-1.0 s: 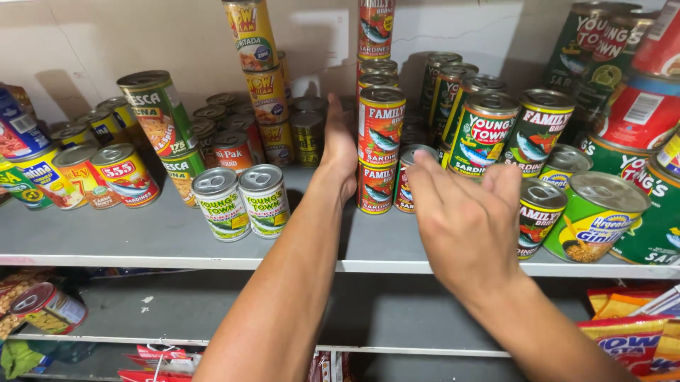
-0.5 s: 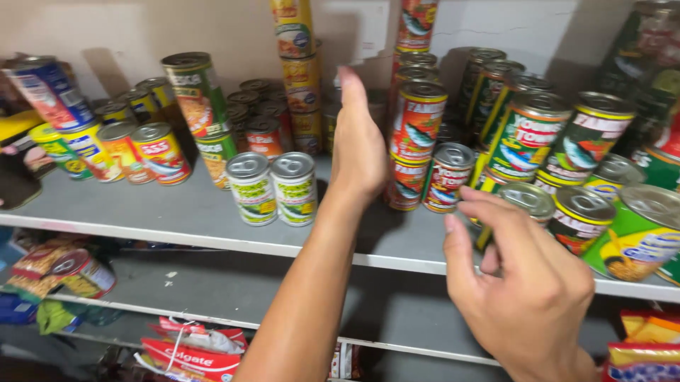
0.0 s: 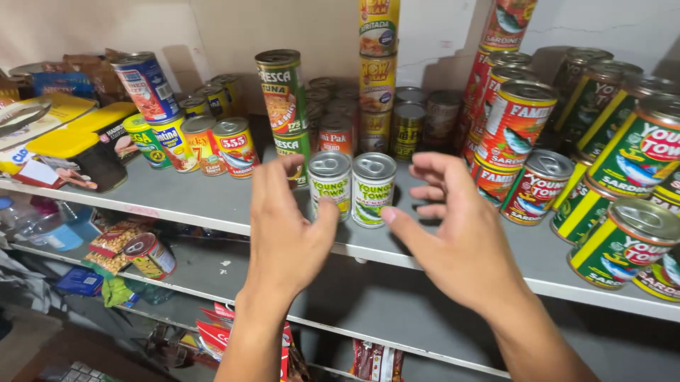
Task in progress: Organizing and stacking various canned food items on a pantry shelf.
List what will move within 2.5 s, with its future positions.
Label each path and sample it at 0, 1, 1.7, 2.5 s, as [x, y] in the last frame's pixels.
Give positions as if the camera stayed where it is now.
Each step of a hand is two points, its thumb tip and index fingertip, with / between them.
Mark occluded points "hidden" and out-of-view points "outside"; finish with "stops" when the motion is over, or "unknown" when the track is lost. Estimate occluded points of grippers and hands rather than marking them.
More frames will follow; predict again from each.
white Young's Town can: [330, 185] [469, 111] [611, 51] hidden
white Young's Town can: [373, 190] [641, 116] [667, 212] outside
left hand: [322, 195]/[295, 158] [489, 131]/[457, 38] [629, 72]/outside [570, 98]/[551, 53]
right hand: [386, 215]/[418, 162] [614, 132]/[658, 18] [667, 227]/outside outside

